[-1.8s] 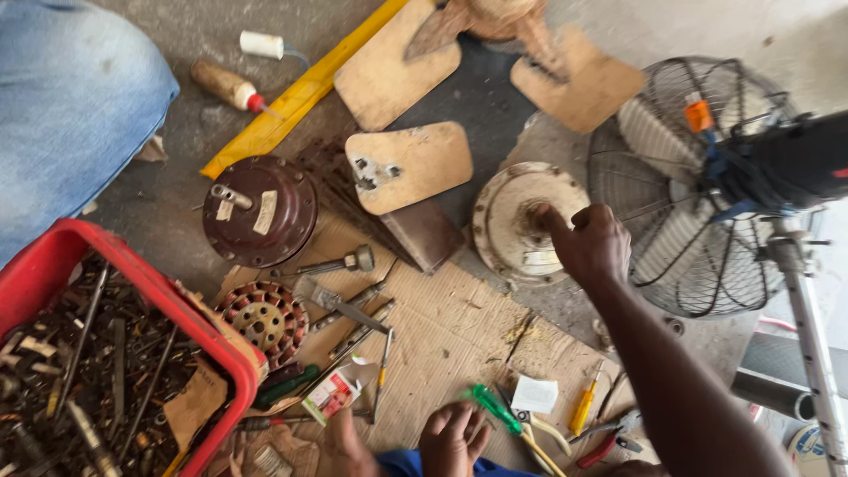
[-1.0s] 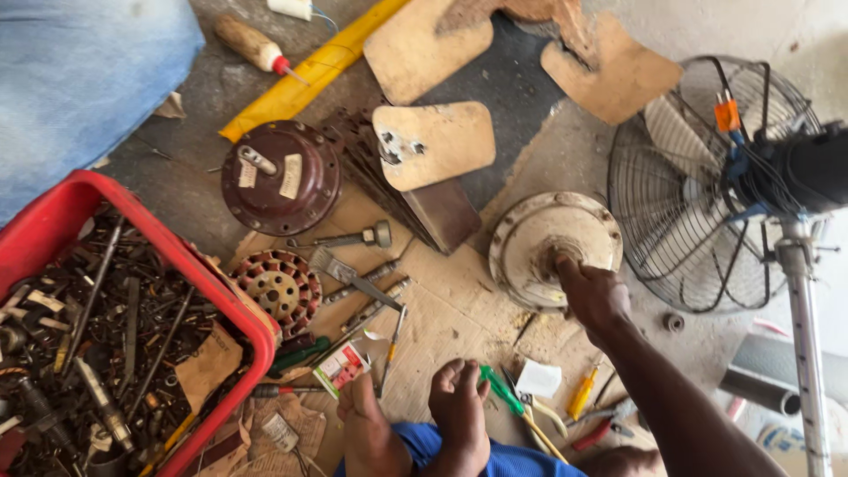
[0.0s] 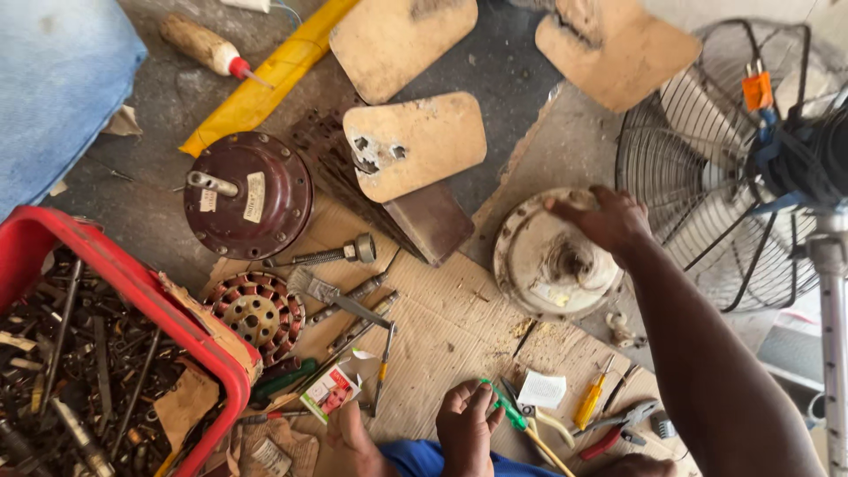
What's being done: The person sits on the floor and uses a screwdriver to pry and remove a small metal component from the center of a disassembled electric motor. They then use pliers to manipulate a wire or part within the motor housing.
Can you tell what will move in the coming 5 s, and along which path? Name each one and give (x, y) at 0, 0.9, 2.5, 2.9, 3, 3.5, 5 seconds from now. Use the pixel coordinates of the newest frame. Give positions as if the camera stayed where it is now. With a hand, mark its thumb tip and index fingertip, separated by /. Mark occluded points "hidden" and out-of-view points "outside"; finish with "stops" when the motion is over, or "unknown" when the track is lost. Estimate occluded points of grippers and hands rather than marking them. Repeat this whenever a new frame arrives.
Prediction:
cream round fan motor: (558, 253) (526, 343) (458, 352) (450, 351) (444, 345) (454, 354) outside
long screwdriver with green handle and yellow shaft: (533, 435) (533, 435) (540, 432) outside outside outside outside
left hand: (486, 385)/(483, 382) (443, 358)/(446, 353) (407, 372)/(415, 336) (385, 365)/(406, 329) (380, 363)/(403, 326) (402, 383)/(434, 350) outside
right hand: (550, 203)/(594, 187) (552, 314)/(566, 291) (497, 405)/(508, 384) (616, 448)/(605, 428) (727, 472)/(711, 454) outside outside

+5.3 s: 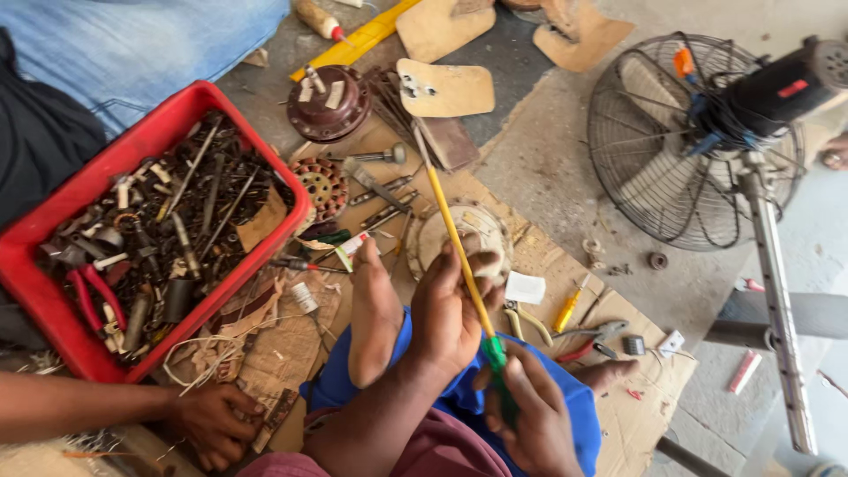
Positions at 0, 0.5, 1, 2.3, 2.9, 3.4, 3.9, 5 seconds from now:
long screwdriver with green handle and yellow shaft: (468, 274) (471, 434) (602, 335) (525, 350) (633, 343) (640, 312) (570, 249) (560, 346)
left hand: (444, 246)/(470, 238) (400, 300)/(428, 277) (468, 368)/(471, 361) (472, 380)/(467, 380) (450, 269)/(440, 216) (452, 253)/(428, 222) (453, 255)/(424, 227) (456, 262)/(439, 224)
right hand: (515, 364)/(496, 368) (467, 418)/(467, 381) (716, 366)/(754, 335) (589, 332)/(627, 290) (704, 433)/(694, 429) (717, 359)/(738, 356) (626, 266)/(647, 247) (625, 400)/(617, 388)

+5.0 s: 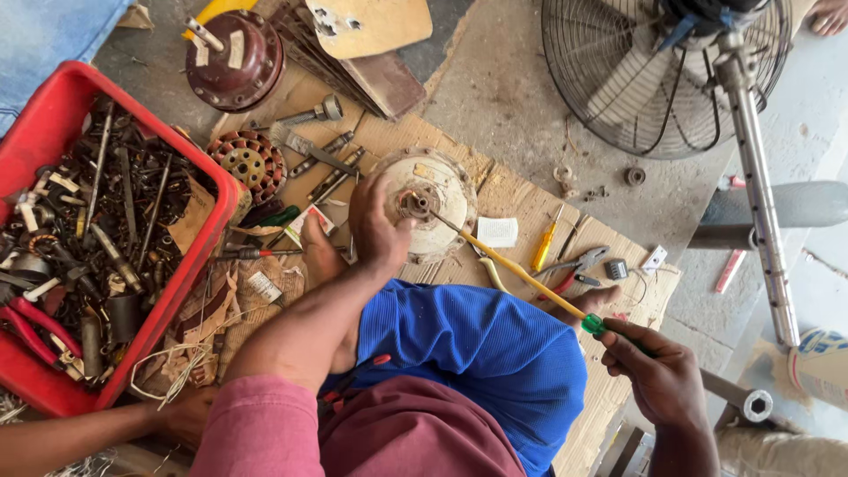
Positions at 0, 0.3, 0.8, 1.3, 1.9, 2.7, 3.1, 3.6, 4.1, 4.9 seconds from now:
cream round fan motor: (419, 205) (424, 204) (432, 200) (434, 201) (438, 198) (441, 188) (447, 190) (443, 197) (440, 199) (435, 198)
long screwdriver with green handle and yellow shaft: (543, 289) (539, 297) (530, 295) (528, 294) (531, 289) (525, 288) (526, 277) (531, 275) (534, 279) (544, 291)
left hand: (416, 218)/(388, 178) (422, 223)/(431, 197) (426, 224)/(426, 193) (424, 222)/(424, 191) (436, 224)/(426, 191) (435, 224)/(425, 192) (438, 222)/(428, 190) (437, 228)/(424, 196) (438, 229)/(425, 196) (431, 227)/(421, 193)
right hand: (614, 338)/(606, 324) (604, 344)/(596, 331) (594, 343)/(587, 328) (590, 329)/(578, 340) (591, 312)/(581, 332) (581, 310)/(576, 326) (574, 311)/(571, 295) (586, 309)/(586, 302) (595, 310)/(586, 304) (609, 318)/(596, 322)

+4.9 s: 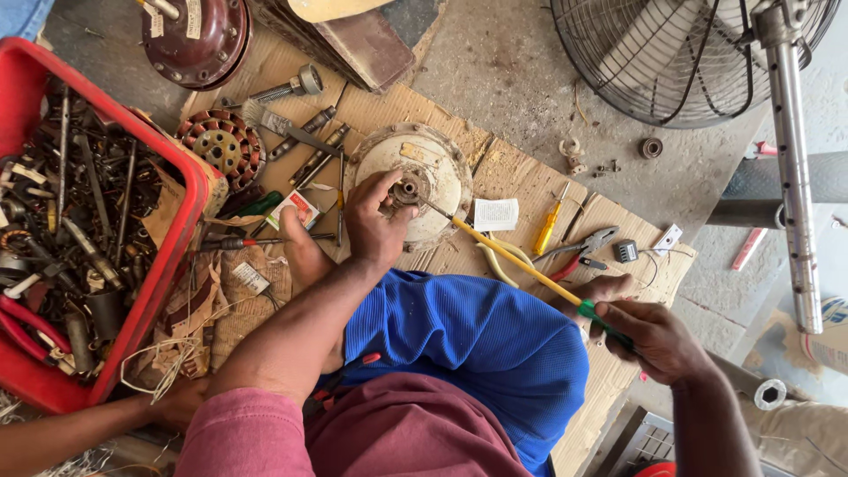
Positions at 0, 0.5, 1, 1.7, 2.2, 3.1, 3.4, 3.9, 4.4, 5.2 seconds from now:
long screwdriver with green handle and yellow shaft: (537, 274) (537, 272) (530, 292) (537, 281) (535, 283) (535, 293) (534, 288) (536, 268) (534, 279) (532, 287)
left hand: (413, 209)/(400, 171) (410, 206)/(400, 174) (411, 210)/(409, 181) (414, 213)/(413, 182) (431, 223)/(413, 183) (429, 219)/(411, 184) (428, 220)/(413, 184) (426, 221)/(412, 184) (429, 222)/(414, 182) (420, 215)/(407, 182)
right hand: (604, 307)/(591, 307) (615, 309)/(597, 309) (597, 320)/(578, 338) (605, 315)/(591, 317) (603, 329)/(587, 320) (600, 326)/(582, 340) (591, 332)/(577, 325) (597, 315)/(594, 300) (600, 310)/(590, 313) (576, 319)/(565, 300)

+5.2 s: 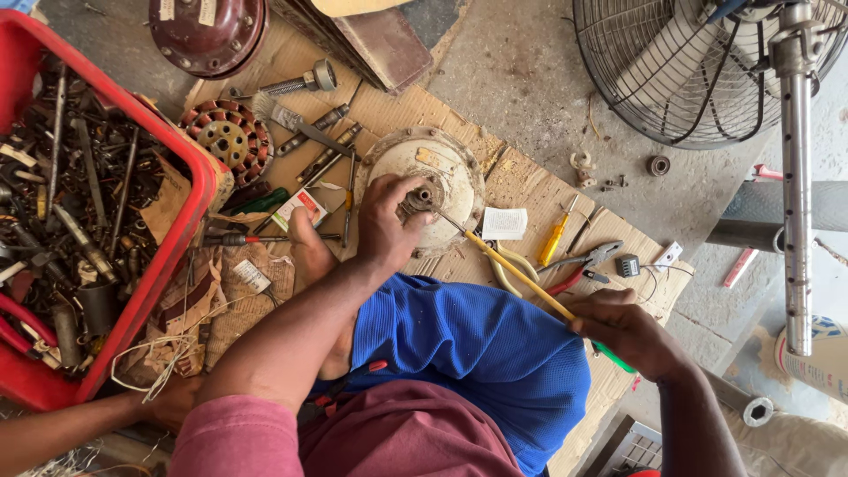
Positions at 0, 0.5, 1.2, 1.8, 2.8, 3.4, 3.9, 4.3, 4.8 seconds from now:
long screwdriver with green handle and yellow shaft: (537, 290) (563, 264) (542, 253) stops
left hand: (427, 214)/(417, 179) (413, 182)/(403, 191) (432, 184)/(407, 191) (426, 194)/(405, 193) (419, 205)/(419, 209) (416, 205)/(417, 203) (427, 191)/(421, 216) (426, 193)/(430, 212) (409, 198)/(412, 189)
right hand: (578, 323)/(566, 304) (576, 302)/(576, 291) (437, 218)/(444, 206) (463, 218)/(468, 206) (429, 222)/(438, 195) (436, 210)/(438, 197) (445, 222)/(441, 197) (432, 223)/(440, 195) (425, 225)/(441, 189)

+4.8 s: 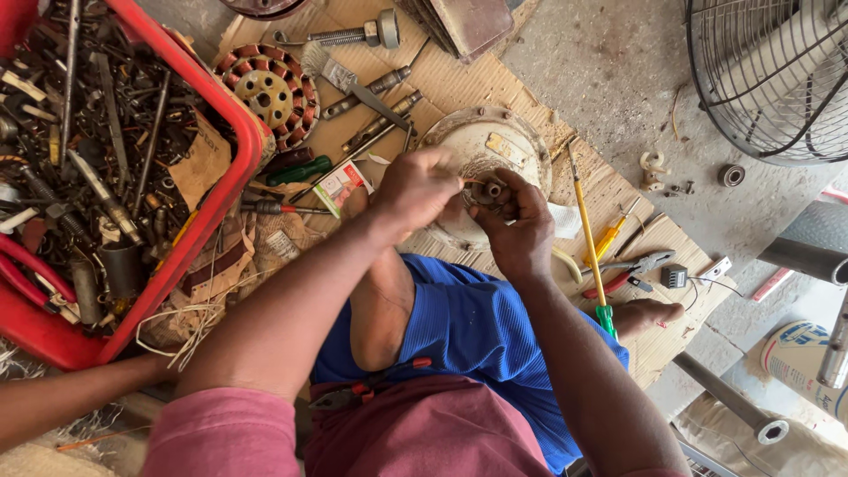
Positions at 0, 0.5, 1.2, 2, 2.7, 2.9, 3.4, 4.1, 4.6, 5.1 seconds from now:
small metal washer ring: hidden hidden hidden hidden (488, 190) (486, 191) (488, 191) (520, 190) (538, 220) (633, 206)
left hand: (460, 178)/(465, 168) (460, 192)/(457, 169) (461, 186)/(458, 157) (468, 184)/(461, 163) (463, 186)/(463, 155) (467, 192)/(469, 158) (471, 187)/(475, 159) (491, 196)/(496, 166) (510, 215)/(512, 180) (449, 167)/(428, 142)
right hand: (472, 210)/(497, 173) (466, 207)/(497, 170) (475, 211)/(497, 173) (482, 204)/(496, 176) (489, 198)/(503, 187) (503, 186)/(508, 175) (507, 190)/(509, 177) (548, 198)/(537, 180) (565, 229)/(565, 212) (632, 227)/(632, 216)

